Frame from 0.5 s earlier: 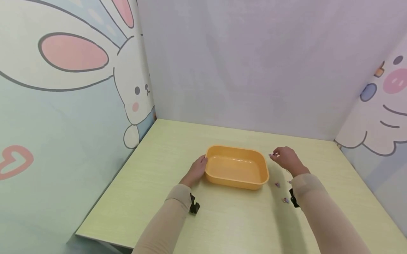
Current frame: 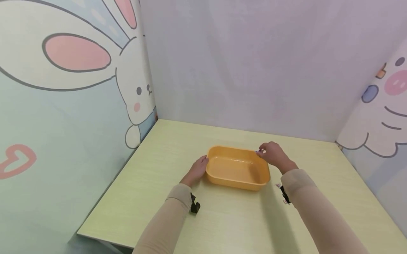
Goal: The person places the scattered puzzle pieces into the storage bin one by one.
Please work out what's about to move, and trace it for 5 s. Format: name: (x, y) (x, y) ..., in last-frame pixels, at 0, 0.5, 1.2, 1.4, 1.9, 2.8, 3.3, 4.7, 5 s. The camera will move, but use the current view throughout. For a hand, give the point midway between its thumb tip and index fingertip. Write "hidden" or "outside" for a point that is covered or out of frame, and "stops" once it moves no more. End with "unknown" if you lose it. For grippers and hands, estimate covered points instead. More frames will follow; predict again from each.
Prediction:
larger pink-purple puzzle piece: (259, 152) (247, 151) (227, 155) (223, 158) (221, 159) stops
right hand: (260, 153) (246, 153) (228, 157) (223, 161) (222, 162) (221, 164) (221, 164) (251, 148) (264, 150)

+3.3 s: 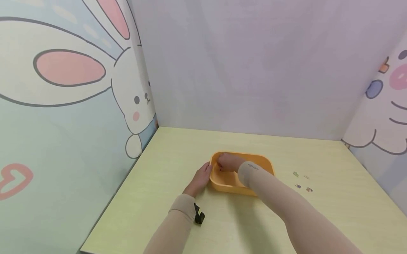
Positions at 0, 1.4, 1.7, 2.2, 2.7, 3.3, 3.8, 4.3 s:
small purple puzzle piece: (298, 186) (298, 186) (298, 186) (298, 186) (298, 186) (298, 186) (273, 185) (272, 185)
right hand: (223, 169) (253, 152) (266, 154) (280, 165) (283, 180) (284, 188) (284, 191) (284, 192)

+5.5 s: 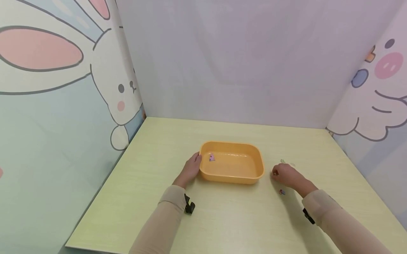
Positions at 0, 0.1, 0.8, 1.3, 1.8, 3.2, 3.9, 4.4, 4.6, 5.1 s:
small purple puzzle piece: (274, 174) (274, 174) (274, 170) (275, 163) (269, 154) (233, 152) (225, 156) hidden hidden hidden
right hand: (276, 178) (275, 179) (275, 175) (276, 167) (269, 158) (233, 156) (229, 159) (226, 159) stops

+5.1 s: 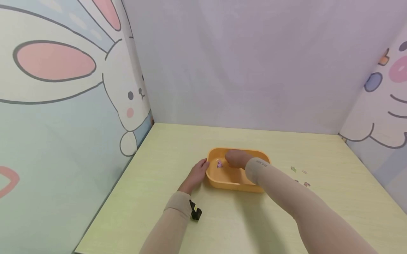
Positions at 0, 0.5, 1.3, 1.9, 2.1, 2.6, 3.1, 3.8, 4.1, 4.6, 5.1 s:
right hand: (233, 165) (233, 165) (249, 153) (278, 149) (285, 153) (296, 165) (296, 170) stops

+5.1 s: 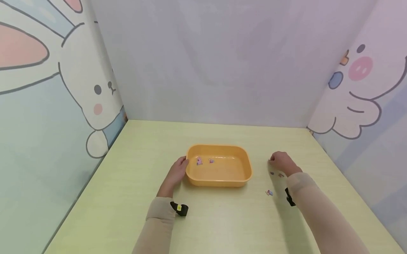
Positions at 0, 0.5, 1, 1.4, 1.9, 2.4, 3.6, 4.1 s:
green puzzle piece: (269, 162) (269, 158) (267, 151) (262, 146) (247, 144) (234, 147) (221, 157) hidden
right hand: (273, 164) (273, 161) (270, 153) (264, 149) (248, 147) (235, 149) (224, 159) (224, 161)

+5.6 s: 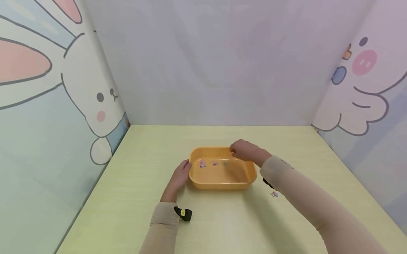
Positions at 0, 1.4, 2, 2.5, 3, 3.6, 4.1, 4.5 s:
pale yellow puzzle piece: hidden hidden (284, 164) (284, 164) (284, 163) (280, 157) (271, 152) (258, 148)
right hand: (233, 155) (284, 160) (288, 165) (287, 165) (288, 165) (284, 160) (273, 154) (260, 151)

